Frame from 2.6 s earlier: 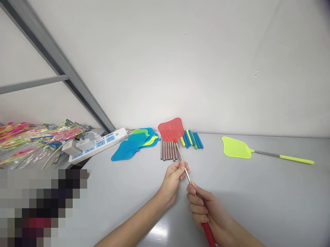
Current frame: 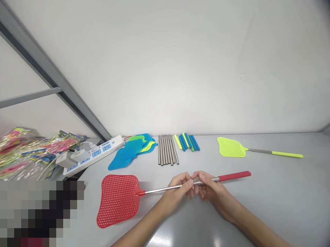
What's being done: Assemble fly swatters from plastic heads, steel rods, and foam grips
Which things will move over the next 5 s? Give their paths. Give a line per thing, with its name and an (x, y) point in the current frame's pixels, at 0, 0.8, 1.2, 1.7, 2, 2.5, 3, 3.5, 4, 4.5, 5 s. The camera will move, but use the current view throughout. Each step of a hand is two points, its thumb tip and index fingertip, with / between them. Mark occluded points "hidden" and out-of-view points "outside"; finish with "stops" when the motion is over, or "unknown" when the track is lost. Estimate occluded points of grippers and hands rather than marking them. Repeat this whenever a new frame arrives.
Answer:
red telescopic fly swatter: (178, 187) (175, 184) (173, 183) (173, 179) (174, 175) (176, 172) (178, 183) (182, 184) (184, 182) (179, 178) (179, 174)
left hand: (194, 179)/(194, 191) (191, 179)/(186, 192) (190, 178)/(182, 189) (186, 176)/(178, 187) (182, 171)/(174, 182) (178, 168)/(172, 180) (190, 176)/(183, 196) (190, 179)/(183, 192) (189, 175)/(183, 189) (185, 174)/(177, 185) (180, 169)/(171, 181)
right hand: (203, 173)/(195, 181) (197, 179)/(202, 187) (197, 178)/(202, 185) (200, 174)/(207, 182) (204, 170)/(210, 177) (208, 165)/(213, 173) (202, 174)/(201, 194) (198, 177)/(205, 199) (198, 176)/(208, 194) (198, 175)/(213, 188) (203, 169)/(218, 182)

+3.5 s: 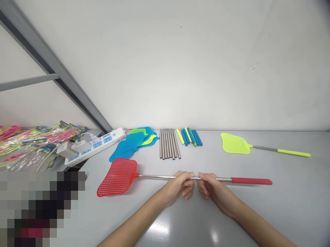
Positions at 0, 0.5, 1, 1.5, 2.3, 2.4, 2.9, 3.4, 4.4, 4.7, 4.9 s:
red telescopic fly swatter: (185, 178) (186, 176) (182, 172) (182, 168) (181, 165) (181, 164) (182, 162) (182, 165) (171, 176) stops
left hand: (193, 173)/(185, 186) (192, 170)/(185, 183) (188, 168)/(179, 179) (183, 164)/(173, 174) (175, 155)/(170, 171) (174, 155)/(169, 170) (173, 153)/(167, 168) (173, 155)/(170, 172) (191, 168)/(201, 188) (193, 172)/(197, 188) (191, 172)/(194, 188)
right hand: (201, 172)/(208, 193) (201, 171)/(211, 189) (201, 169)/(216, 183) (206, 164)/(222, 178) (211, 161)/(226, 175) (211, 161)/(226, 174) (215, 158)/(229, 170) (216, 159)/(229, 172) (207, 166)/(210, 187) (203, 169)/(210, 187) (202, 169)/(210, 186)

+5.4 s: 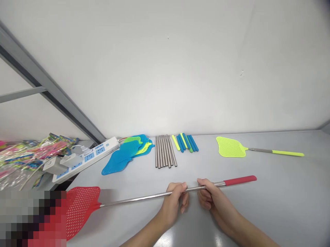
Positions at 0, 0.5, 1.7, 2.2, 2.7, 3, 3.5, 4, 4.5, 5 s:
red telescopic fly swatter: (159, 195) (163, 193) (165, 182) (165, 178) (164, 176) (164, 175) (164, 179) (167, 177) (169, 174) (168, 173)
left hand: (185, 183)/(184, 206) (182, 183)/(176, 202) (178, 175)/(169, 196) (174, 171)/(163, 190) (171, 170)/(161, 187) (170, 169)/(160, 186) (172, 173)/(161, 188) (174, 172)/(163, 185) (171, 169)/(159, 182) (170, 169)/(158, 183)
right hand: (200, 180)/(211, 196) (202, 180)/(213, 195) (209, 173)/(223, 186) (213, 167)/(226, 180) (215, 165)/(228, 177) (216, 165)/(229, 177) (211, 168)/(220, 185) (215, 165)/(228, 179) (219, 162)/(232, 175) (217, 162)/(230, 176)

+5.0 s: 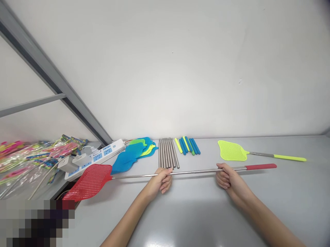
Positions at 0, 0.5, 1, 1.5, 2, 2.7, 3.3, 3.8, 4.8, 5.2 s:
red telescopic fly swatter: (170, 174) (168, 172) (172, 169) (172, 166) (166, 172) (149, 181) (153, 183) (155, 183) (156, 179) (157, 175)
left hand: (173, 169)/(161, 182) (172, 166)/(163, 182) (169, 163)/(163, 178) (166, 162)/(162, 173) (169, 165)/(165, 178) (182, 175)/(180, 191) (182, 174)/(184, 194) (182, 174)/(186, 195) (183, 173)/(173, 189) (179, 170)/(167, 185)
right hand: (218, 164)/(230, 178) (216, 165)/(227, 179) (219, 163)/(228, 179) (220, 163)/(226, 176) (215, 164)/(219, 177) (209, 172)/(204, 181) (208, 172)/(218, 189) (209, 173)/(217, 190) (217, 167)/(226, 180) (221, 166)/(230, 178)

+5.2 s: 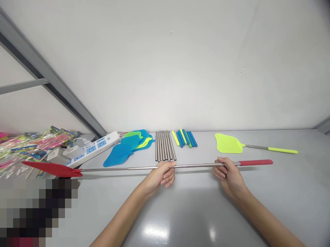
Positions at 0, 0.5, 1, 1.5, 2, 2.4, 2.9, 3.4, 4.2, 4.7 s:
red telescopic fly swatter: (153, 167) (152, 167) (156, 170) (155, 171) (185, 171) (201, 159) (221, 173) (220, 176) (219, 175) (225, 183)
left hand: (175, 163)/(163, 177) (173, 161)/(160, 176) (176, 164)/(167, 185) (180, 164)/(187, 161) (181, 168)/(189, 169) (164, 154)/(174, 152) (183, 167)/(193, 168) (175, 164)/(186, 174) (180, 174)/(177, 193) (188, 181)/(187, 203)
right hand: (218, 158)/(226, 169) (224, 155)/(233, 168) (212, 160)/(217, 179) (206, 163)/(202, 167) (201, 174)/(193, 167) (226, 155)/(219, 157) (209, 163)/(201, 170) (208, 164)/(208, 180) (207, 169)/(221, 187) (200, 177)/(213, 197)

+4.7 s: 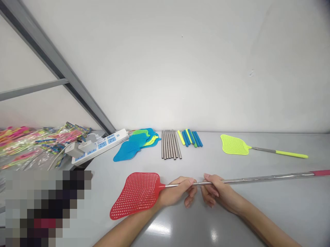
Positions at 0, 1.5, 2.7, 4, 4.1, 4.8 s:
red telescopic fly swatter: (230, 181) (237, 171) (226, 166) (240, 184) (241, 184) (237, 181)
left hand: (194, 177)/(192, 197) (186, 165)/(189, 178) (189, 163)/(190, 175) (193, 175)/(195, 197) (194, 176)/(196, 198) (171, 160)/(178, 167)
right hand: (206, 175)/(218, 194) (207, 165)/(211, 178) (206, 162)/(210, 175) (204, 174)/(207, 196) (202, 174)/(206, 197) (206, 166)/(212, 181)

